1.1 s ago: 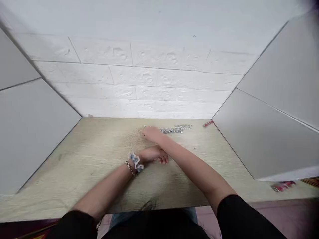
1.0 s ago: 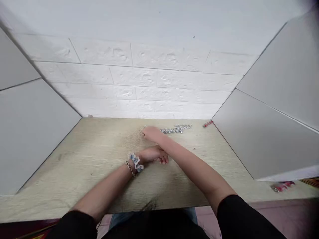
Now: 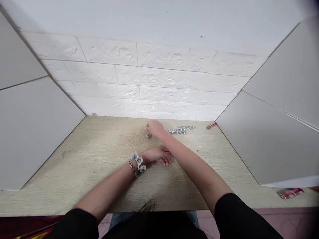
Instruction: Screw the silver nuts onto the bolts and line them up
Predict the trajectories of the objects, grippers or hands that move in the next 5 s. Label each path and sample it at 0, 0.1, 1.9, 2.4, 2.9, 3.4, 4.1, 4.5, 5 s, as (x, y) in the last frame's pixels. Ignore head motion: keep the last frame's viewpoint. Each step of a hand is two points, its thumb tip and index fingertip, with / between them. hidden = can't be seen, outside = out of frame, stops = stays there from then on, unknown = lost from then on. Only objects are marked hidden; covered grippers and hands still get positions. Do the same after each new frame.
silver nut: (148, 125) (148, 126) hidden hidden hidden (182, 130) (171, 133) (165, 135) (165, 136)
left hand: (176, 157)/(174, 160) (176, 157)/(174, 160) (168, 141)/(171, 142) (169, 144)/(172, 143) (168, 144)/(167, 143) (168, 140)/(167, 142) (170, 141)/(169, 144) (167, 137)/(165, 141) (169, 140)/(167, 145)

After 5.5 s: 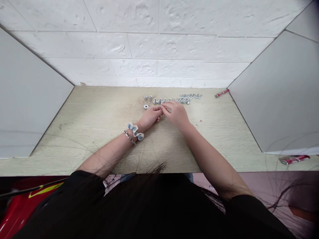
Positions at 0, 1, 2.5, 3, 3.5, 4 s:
left hand: (165, 111)/(164, 115) (166, 113)/(168, 108) (163, 104)/(163, 106) (162, 105)/(164, 108) (163, 107)/(166, 110) (165, 107)/(165, 112)

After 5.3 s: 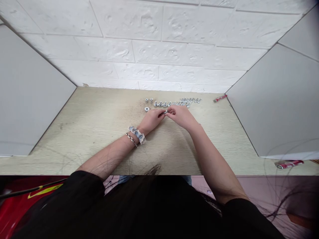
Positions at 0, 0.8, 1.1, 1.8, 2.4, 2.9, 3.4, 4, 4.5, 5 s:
left hand: (166, 115)/(169, 115) (165, 111)/(167, 112) (168, 114)/(170, 115) (166, 111)/(168, 111) (164, 111)/(166, 109) (165, 112)/(166, 115) (163, 111)/(165, 111) (164, 114)/(166, 117) (163, 111)/(164, 113) (164, 111)/(166, 114)
right hand: (167, 114)/(165, 114) (165, 111)/(164, 112) (163, 109)/(168, 113) (170, 104)/(164, 101) (166, 109)/(162, 109) (168, 104)/(169, 113) (165, 110)/(159, 108) (162, 109)/(167, 116) (167, 110)/(160, 106) (164, 109)/(163, 109)

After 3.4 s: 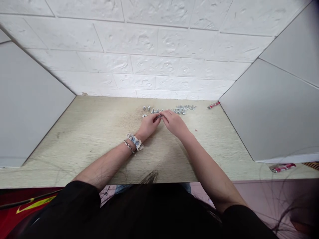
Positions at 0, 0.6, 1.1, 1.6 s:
right hand: (162, 117)/(157, 116) (159, 116)/(164, 123) (164, 117)/(157, 113) (161, 116)/(161, 116)

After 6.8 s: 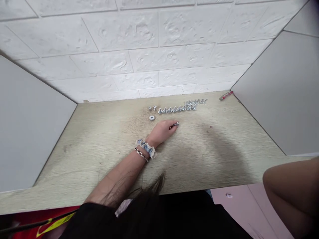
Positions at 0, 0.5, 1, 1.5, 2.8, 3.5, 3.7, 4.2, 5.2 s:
silver bolt: (175, 125) (170, 115) (169, 119) (170, 120) (169, 118) (171, 119) (170, 119) (168, 119) (172, 118)
silver nut: (178, 123) (171, 114) (171, 119) (171, 120) (171, 118) (173, 119) (172, 118) (169, 119) (173, 118)
left hand: (177, 126)/(179, 127) (175, 119)/(172, 125) (173, 121)/(172, 125) (172, 122)/(175, 125) (172, 120)/(173, 120) (172, 122)/(175, 119) (172, 122)/(174, 118) (172, 121)/(175, 118) (174, 115)/(175, 113)

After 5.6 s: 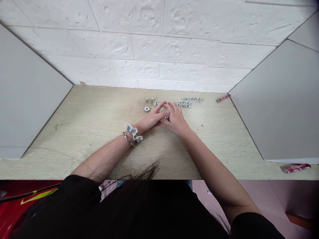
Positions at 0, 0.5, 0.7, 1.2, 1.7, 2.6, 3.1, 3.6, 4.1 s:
silver bolt: (167, 118) (162, 110) (162, 109) (169, 118) (162, 110) (163, 111) (164, 111) (166, 110) (194, 97)
silver nut: (167, 118) (162, 109) (162, 109) (170, 118) (163, 109) (169, 118) (164, 111) (166, 109) (194, 96)
left hand: (170, 112)/(168, 102) (162, 104)/(161, 101) (162, 104)/(162, 102) (171, 114)/(172, 104) (162, 104)/(159, 100) unknown
right hand: (161, 117)/(162, 106) (164, 112)/(159, 109) (164, 112)/(162, 114) (163, 117)/(164, 104) (160, 116)/(159, 107) (162, 119)/(161, 109) (159, 119)/(159, 108) (163, 113)/(160, 109) (193, 96)/(191, 96)

